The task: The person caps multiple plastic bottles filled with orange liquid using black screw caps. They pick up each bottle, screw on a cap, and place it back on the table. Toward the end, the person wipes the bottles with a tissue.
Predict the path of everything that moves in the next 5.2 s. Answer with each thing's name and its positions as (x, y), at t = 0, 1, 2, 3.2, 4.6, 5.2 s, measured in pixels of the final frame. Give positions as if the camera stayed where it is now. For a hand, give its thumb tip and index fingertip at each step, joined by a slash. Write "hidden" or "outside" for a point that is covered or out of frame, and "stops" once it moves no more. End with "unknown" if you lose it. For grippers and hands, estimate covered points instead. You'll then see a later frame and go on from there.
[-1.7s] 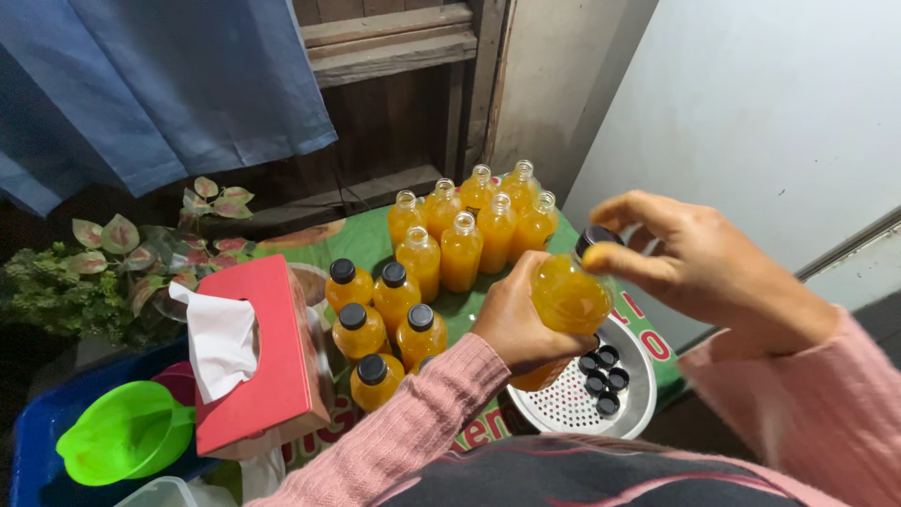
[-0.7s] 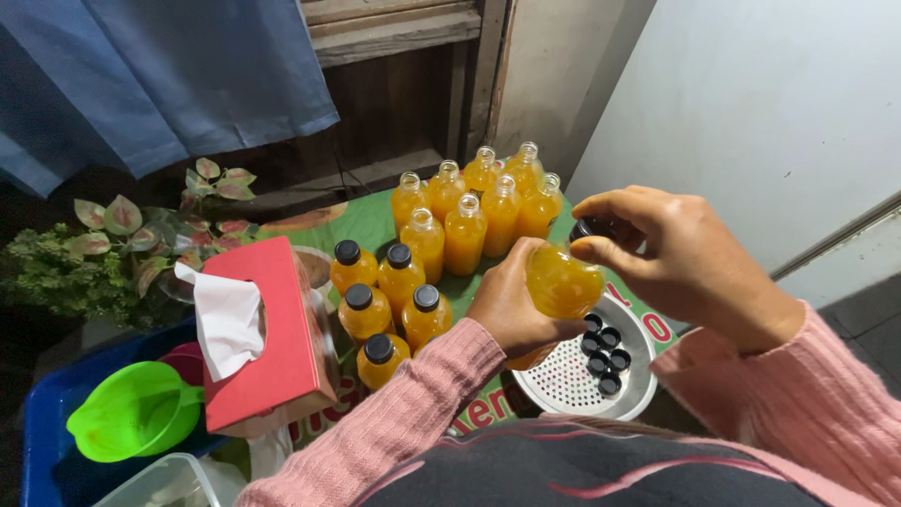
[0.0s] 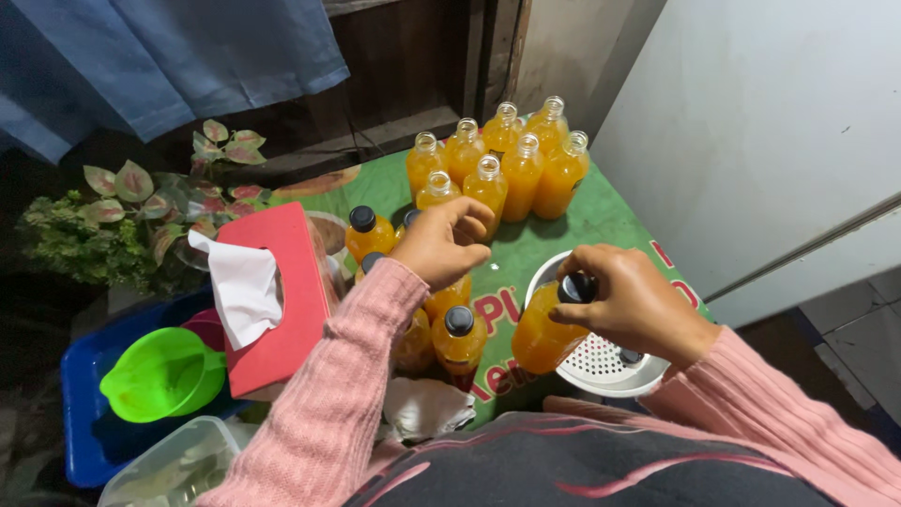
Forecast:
plastic bottle of orange liquid: (549, 327) (457, 254) hidden (471, 254) stops
plastic bottle of orange liquid: (484, 193) (484, 193) (484, 193) (514, 173) (594, 195) (586, 254)
black screw cap: (576, 287) (472, 225) hidden hidden (484, 224) (484, 224)
left hand: (485, 253)/(487, 221) (438, 265)/(440, 231) (505, 206)/(486, 151) (520, 152)/(512, 129) (636, 233)/(589, 168) (623, 291)/(580, 228)
right hand: (557, 314)/(560, 280) (468, 246)/(463, 218) (528, 200)/(533, 144) (532, 200)/(561, 118) (633, 216)/(614, 234) (589, 352)/(595, 348)

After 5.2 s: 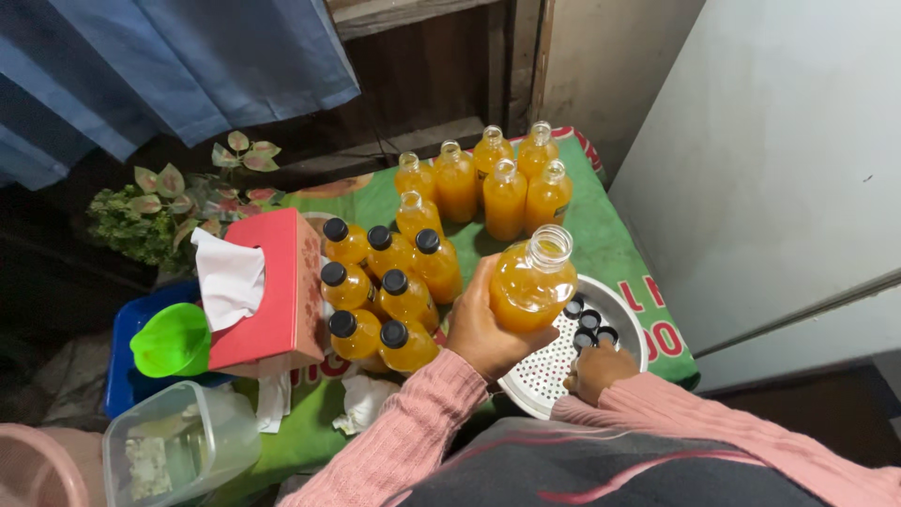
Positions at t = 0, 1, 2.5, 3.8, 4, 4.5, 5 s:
plastic bottle of orange liquid: (532, 286) (563, 282) (602, 279) (600, 264) (596, 281) (583, 284) (584, 291)
black screw cap: hidden (592, 230) (638, 231) (651, 204) (636, 222) (635, 241) (630, 244)
left hand: (558, 329)/(524, 260) (590, 337)/(558, 256) (626, 336)/(600, 255) (522, 245)/(579, 261) (542, 239)/(593, 256) (549, 251)/(574, 267) (553, 258)/(576, 281)
right hand: (567, 384)/(577, 381) (602, 253)/(568, 202) (641, 272)/(607, 225) (621, 239)/(629, 199) (605, 266)/(616, 206) (643, 275)/(608, 235) (648, 264)/(603, 234)

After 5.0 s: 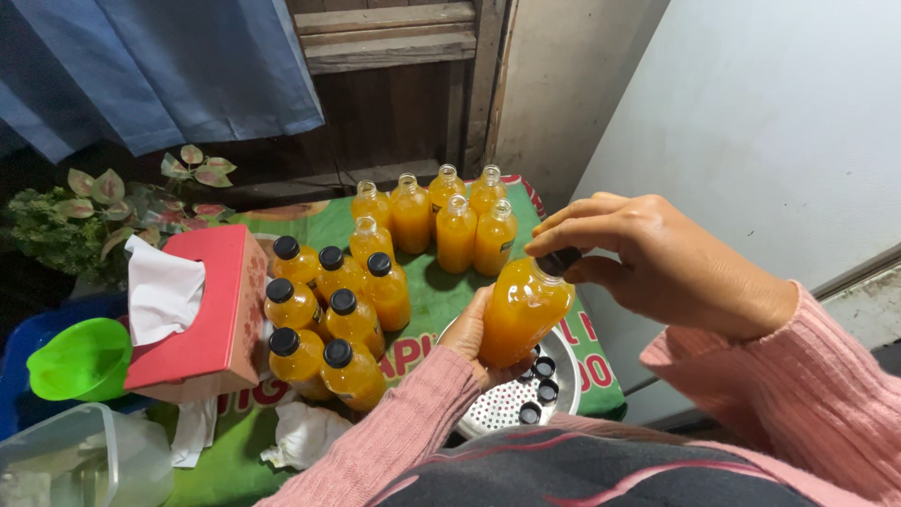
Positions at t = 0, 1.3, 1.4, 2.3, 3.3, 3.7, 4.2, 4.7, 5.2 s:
plastic bottle of orange liquid: (525, 310) (448, 304) (428, 303) (393, 334) stops
plastic bottle of orange liquid: (370, 241) (370, 241) (370, 241) (370, 241) (359, 238) (372, 234) (382, 193) (447, 251) (465, 283)
black screw cap: (558, 259) (479, 252) (454, 252) (391, 296) (384, 306) stops
left hand: (497, 278)/(519, 301) (404, 273)/(420, 281) (385, 267)/(404, 285) (358, 244)/(359, 241) unknown
right hand: (570, 275)/(530, 246) (455, 270)/(469, 250) (429, 270)/(447, 247) (386, 320)/(389, 294) (363, 245)/(356, 218) (368, 232)/(371, 209) (363, 162)/(382, 142) (470, 174)/(463, 191) (534, 405)/(537, 397)

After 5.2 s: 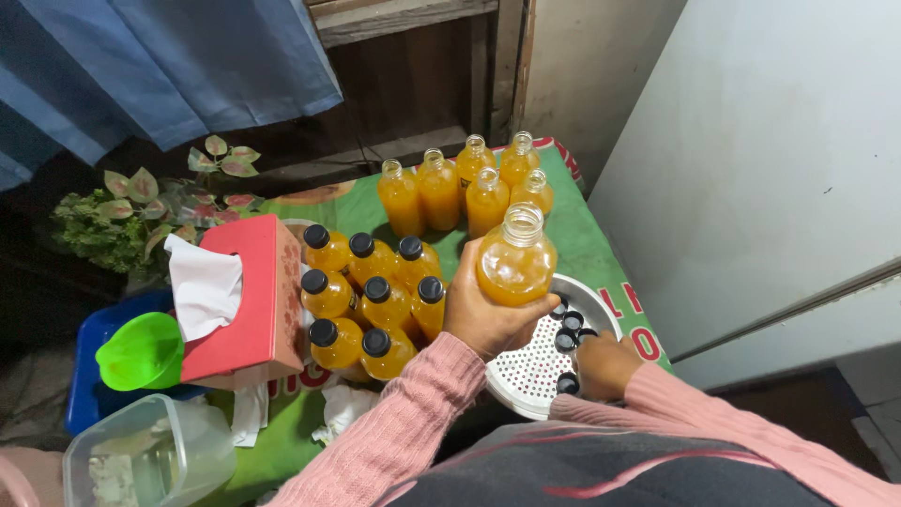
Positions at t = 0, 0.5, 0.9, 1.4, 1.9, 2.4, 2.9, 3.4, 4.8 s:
plastic bottle of orange liquid: (515, 265) (524, 266) (535, 263) (546, 265) (556, 274) (558, 273) (570, 278) (541, 288) (437, 374)
black screw cap: hidden hidden (599, 189) (574, 213) (578, 212) (582, 222) (603, 220) (565, 244) (435, 349)
left hand: (557, 300)/(514, 243) (563, 305)/(520, 242) (576, 303)/(531, 237) (587, 308)/(543, 240) (595, 314)/(556, 247) (597, 316)/(556, 246) (604, 322)/(570, 252) (574, 335)/(539, 260) (407, 354)/(413, 341)
right hand: (579, 380)/(582, 372) (572, 370)/(580, 364) (615, 198)/(602, 174) (583, 236)/(551, 184) (571, 241)/(579, 199) (590, 243)/(556, 208) (576, 250)/(600, 200) (545, 273)/(550, 233) (432, 376)/(423, 328)

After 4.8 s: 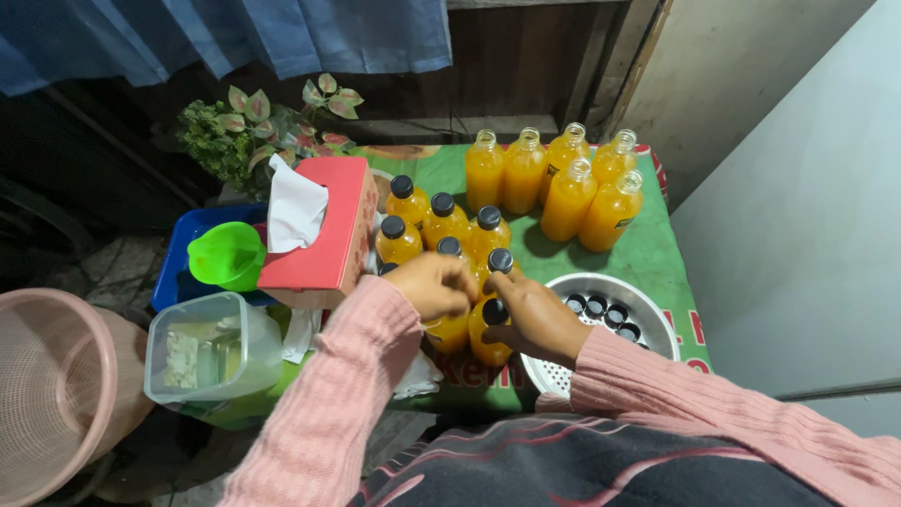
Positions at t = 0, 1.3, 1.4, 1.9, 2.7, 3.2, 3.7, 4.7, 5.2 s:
plastic bottle of orange liquid: (490, 337) (505, 299) stops
black screw cap: (496, 311) (503, 294) stops
crumpled white tissue: (418, 376) (555, 205) (575, 207) (573, 228) (519, 267) (559, 196) (624, 222) (563, 351) (563, 351)
left hand: (466, 309)/(473, 299) (552, 193)/(549, 176) (569, 189)/(574, 178) (510, 183)/(506, 156) (478, 176)/(478, 156) (558, 169)/(542, 147) (609, 215)/(632, 196) (592, 277)/(581, 232) (608, 219)/(578, 182)
right hand: (488, 336)/(490, 288) (539, 213)/(533, 185) (558, 217)/(557, 198) (581, 234)/(586, 215) (518, 282)/(516, 272) (582, 209)/(579, 204) (634, 208)/(623, 186) (616, 321)/(615, 306) (638, 184)/(660, 161)

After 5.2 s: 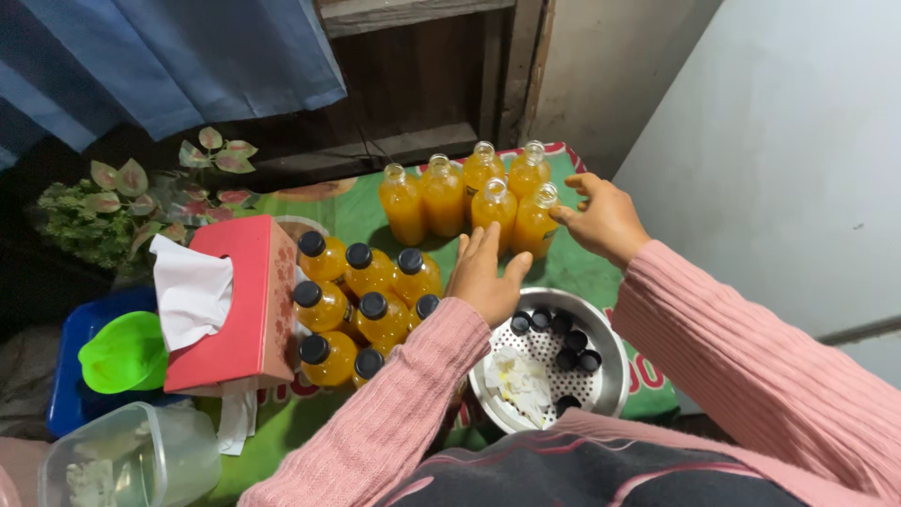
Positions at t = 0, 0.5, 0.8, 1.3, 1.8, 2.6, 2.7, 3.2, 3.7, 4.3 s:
labelled plastic bottle of orange liquid: (535, 223) (533, 224) (542, 220) (544, 267) (527, 295) (537, 297) (540, 295) (561, 299) (575, 299) (584, 308)
black screw cap: hidden hidden hidden hidden hidden (618, 211) (621, 205) (594, 254) (610, 244) (624, 245)
left hand: (526, 260)/(490, 223) (514, 264)/(495, 233) (536, 268)/(502, 216) (584, 302)/(527, 226) (564, 335)/(514, 266) (577, 343)/(528, 264) (581, 342)/(531, 263) (598, 353)/(553, 263) (611, 354)/(570, 259) (612, 363)/(576, 277)
right hand: (553, 212)/(570, 182) (538, 211)/(550, 183) (552, 199)/(562, 171) (541, 247)/(549, 214) (551, 398)/(550, 377) (642, 205)/(625, 194) (655, 212)/(646, 191) (616, 285)/(574, 230) (609, 275)/(590, 218) (585, 269)/(648, 240)

